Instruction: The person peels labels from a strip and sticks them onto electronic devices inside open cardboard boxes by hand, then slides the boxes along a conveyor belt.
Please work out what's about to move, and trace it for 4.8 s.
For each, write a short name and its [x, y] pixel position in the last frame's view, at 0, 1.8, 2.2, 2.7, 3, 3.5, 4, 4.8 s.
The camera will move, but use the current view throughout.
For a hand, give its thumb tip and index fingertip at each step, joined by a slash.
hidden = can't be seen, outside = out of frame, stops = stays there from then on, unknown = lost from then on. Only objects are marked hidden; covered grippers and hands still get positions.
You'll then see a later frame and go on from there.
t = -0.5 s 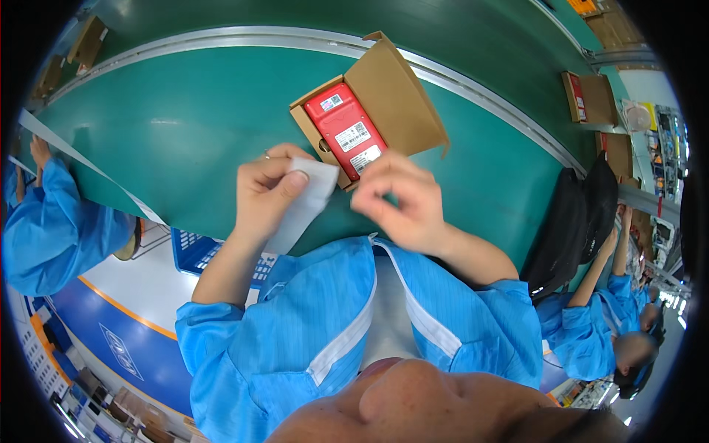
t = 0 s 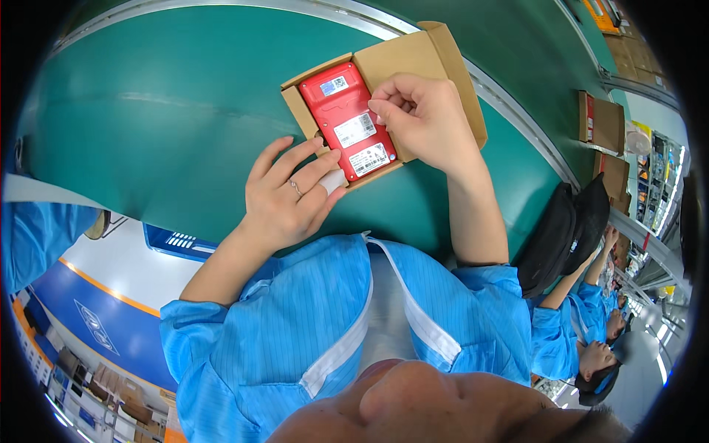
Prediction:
open cardboard box with red device: [357, 116] [339, 112] [341, 110] [346, 110] [389, 97] [614, 143] stops
white label backing strip: [331, 182] [318, 181] [319, 179] [324, 175] [300, 183] [296, 192] [317, 209] [220, 153]
small clear label: [359, 122] [342, 128] [343, 127] [346, 127] [380, 109] hidden hidden hidden
left hand: [334, 189]/[329, 181] [322, 185]/[300, 191] [324, 183]/[307, 181] [326, 183]/[329, 170] [308, 173]/[299, 170] [311, 157]/[304, 157] [350, 191]/[352, 183] [220, 75]/[223, 85]
right hand: [377, 103]/[376, 104] [356, 113]/[361, 113] [357, 112]/[361, 110] [375, 171]/[380, 151] [412, 164]/[411, 153] [469, 131]/[493, 119] [337, 198]/[346, 186] [369, 195]/[375, 195]

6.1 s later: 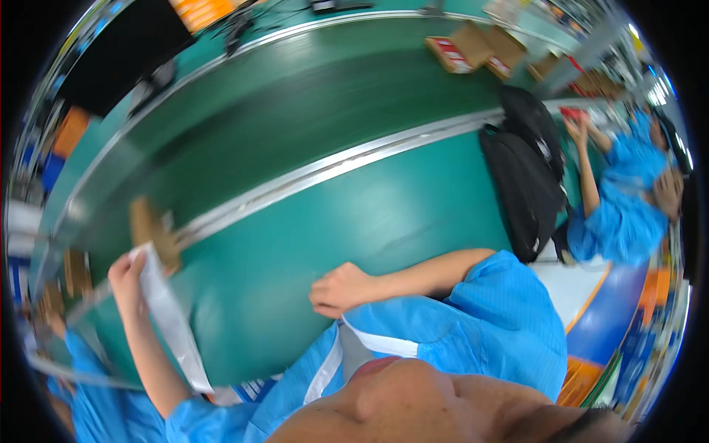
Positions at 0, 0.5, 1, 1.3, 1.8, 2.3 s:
open cardboard box with red device: [155, 235] [257, 203] [286, 220] [301, 228] [307, 242] [307, 242]
white label backing strip: [166, 305] [238, 322] [265, 310] [279, 321] [320, 298] [318, 298]
left hand: [138, 257]/[142, 256] [219, 277]/[224, 274] [274, 276]/[278, 267] [278, 294]/[282, 290] [327, 299]/[326, 294] [328, 299]/[325, 296]
right hand: [319, 312]/[322, 305] [278, 284]/[252, 268] [319, 314]/[301, 302] [338, 287]/[316, 258] [336, 293]/[333, 286] [335, 297]/[327, 289]

